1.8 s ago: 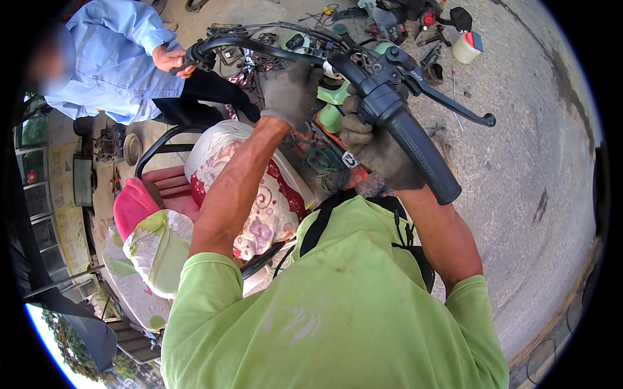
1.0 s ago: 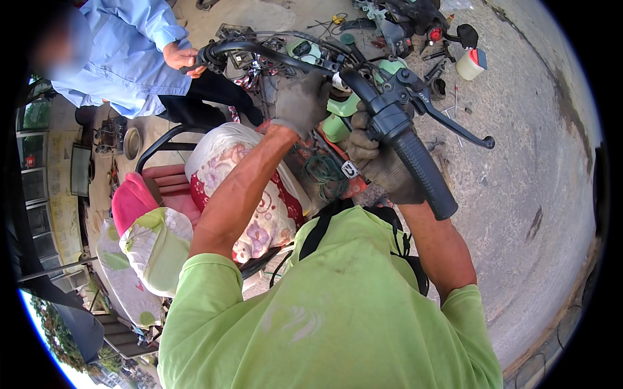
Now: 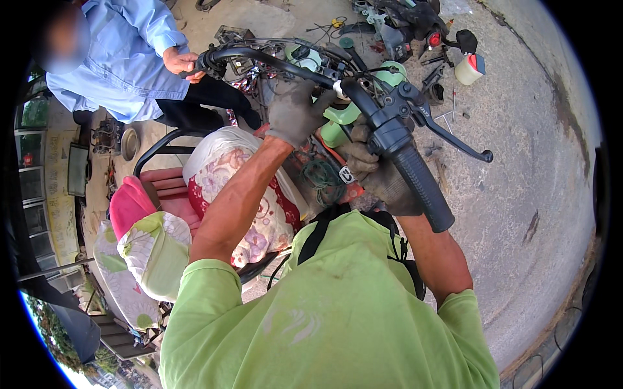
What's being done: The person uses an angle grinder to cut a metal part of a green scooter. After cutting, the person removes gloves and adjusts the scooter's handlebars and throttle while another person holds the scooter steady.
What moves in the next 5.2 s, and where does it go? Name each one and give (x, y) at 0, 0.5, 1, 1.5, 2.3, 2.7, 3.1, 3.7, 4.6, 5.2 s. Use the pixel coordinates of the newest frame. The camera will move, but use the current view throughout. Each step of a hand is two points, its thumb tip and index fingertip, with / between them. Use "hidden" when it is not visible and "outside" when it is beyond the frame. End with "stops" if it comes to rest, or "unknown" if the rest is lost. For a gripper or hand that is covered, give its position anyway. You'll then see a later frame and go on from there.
left hand: (329, 95)/(318, 91) (330, 96)/(321, 91) (330, 96)/(321, 93) (331, 94)/(321, 93) (331, 96)/(323, 95) (334, 98)/(327, 94) (290, 134)/(301, 131) (302, 118)/(309, 109) (301, 97)/(302, 92) (309, 97)/(308, 90)
right hand: (407, 115)/(363, 116) (405, 118)/(361, 116) (402, 118)/(362, 116) (411, 118)/(362, 120) (388, 127)/(361, 122) (408, 123)/(367, 121) (394, 130)/(357, 140) (396, 129)/(366, 145) (396, 133)/(359, 146) (390, 135)/(363, 151)

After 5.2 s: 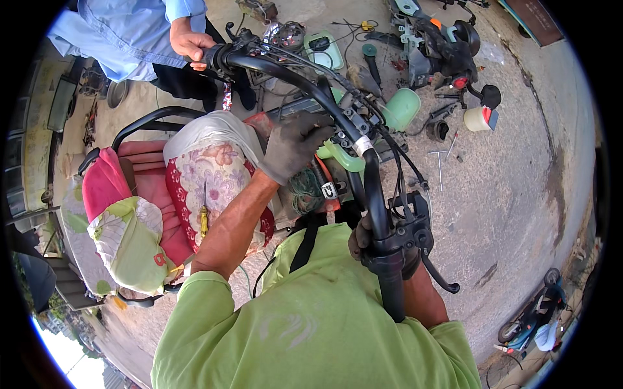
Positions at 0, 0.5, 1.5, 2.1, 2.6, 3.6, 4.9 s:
left hand: (325, 133)/(327, 123) (328, 134)/(324, 123) (334, 132)/(326, 125) (335, 129)/(327, 124) (332, 129)/(322, 126) (333, 126)/(320, 130) (327, 126)/(315, 128)
right hand: (397, 224)/(365, 227) (399, 225)/(367, 228) (396, 222)/(366, 224) (399, 228)/(364, 226) (399, 233)/(350, 222) (398, 230)/(355, 216) (400, 237)/(356, 217)

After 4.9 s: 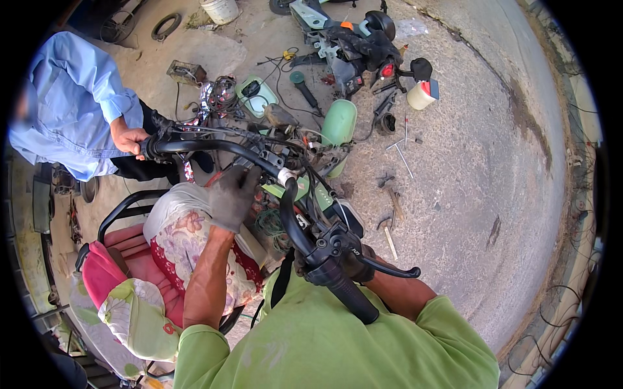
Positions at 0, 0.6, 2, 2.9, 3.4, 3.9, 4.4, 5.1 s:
left hand: (256, 172)/(248, 177) (257, 170)/(249, 175) (259, 174)/(251, 179) (259, 172)/(255, 174) (230, 207)/(230, 195) (237, 192)/(241, 178) (233, 188)/(241, 178) (270, 168)/(268, 154)
right hand: (347, 244)/(302, 241) (331, 237)/(311, 249) (330, 229)/(300, 241) (342, 237)/(308, 242) (347, 232)/(312, 243) (359, 235)/(324, 247) (361, 240)/(329, 249) (354, 237)/(319, 246)

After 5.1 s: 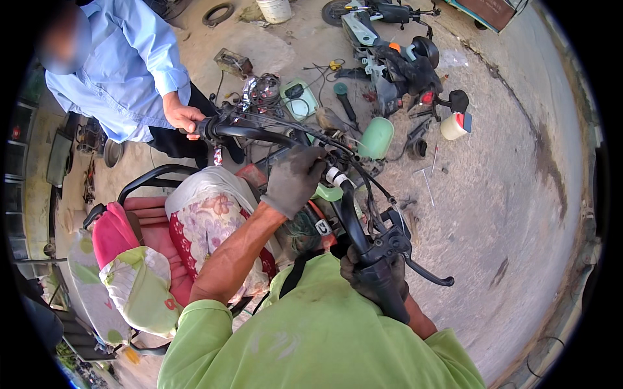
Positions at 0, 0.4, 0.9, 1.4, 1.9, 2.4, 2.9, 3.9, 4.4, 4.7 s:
right hand: (387, 240)/(355, 244) (392, 241)/(355, 242) (382, 242)/(354, 240) (389, 239)/(355, 237) (370, 234)/(347, 235) (373, 230)/(349, 233) (371, 232)/(355, 235) (384, 241)/(350, 244) (387, 237)/(353, 243) (380, 241)/(354, 241)

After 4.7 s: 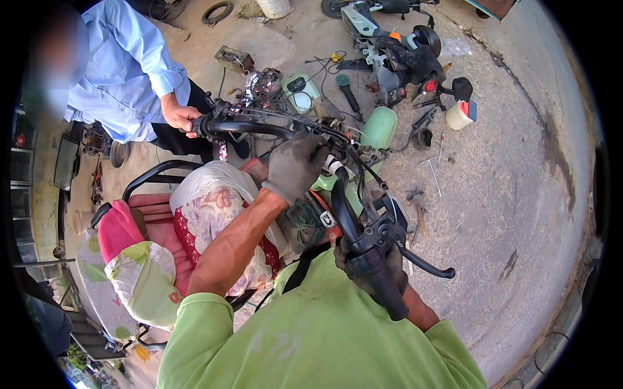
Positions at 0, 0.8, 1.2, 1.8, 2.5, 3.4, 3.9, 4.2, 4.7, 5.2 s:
right hand: (376, 229)/(349, 230) (393, 232)/(349, 233) (388, 231)/(352, 231) (379, 231)/(346, 229) (379, 230)/(346, 229) (383, 234)/(357, 229) (393, 234)/(363, 232) (394, 231)/(369, 231) (410, 238)/(357, 237) (388, 229)/(351, 234)

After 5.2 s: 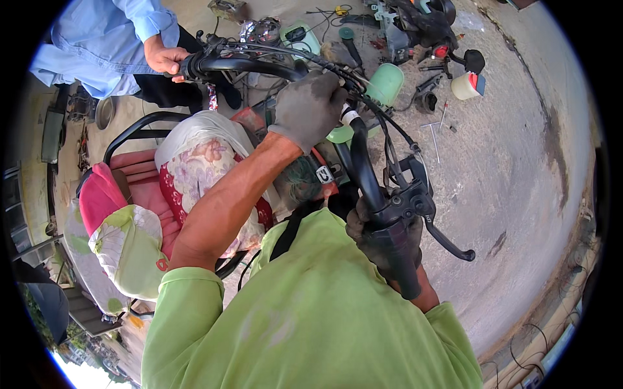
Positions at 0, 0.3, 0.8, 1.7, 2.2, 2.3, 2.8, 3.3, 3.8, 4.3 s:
black scooter handlebar with grips and brake levers: (327, 94) (301, 97) (298, 97) (267, 89) (218, 91) stops
small L-shaped hex key: hidden hidden hidden hidden hidden hidden (397, 166) (402, 168) (436, 210) (341, 253)
left hand: (337, 93)/(328, 90) (333, 91)/(320, 90) (322, 97)/(321, 89) (326, 195)/(336, 192) (418, 197)/(415, 198) (417, 189)/(414, 190) (399, 155)/(397, 153) (403, 175)/(402, 178) (440, 231)/(436, 228) (352, 254)/(352, 247)
right hand: (407, 193)/(365, 195) (388, 195)/(347, 191) (383, 192)/(347, 188) (378, 199)/(359, 199) (471, 220)/(466, 215) (469, 228)/(465, 222) (438, 223)/(431, 216) (434, 211)/(426, 206) (441, 216)/(434, 213) (440, 176)/(427, 167)

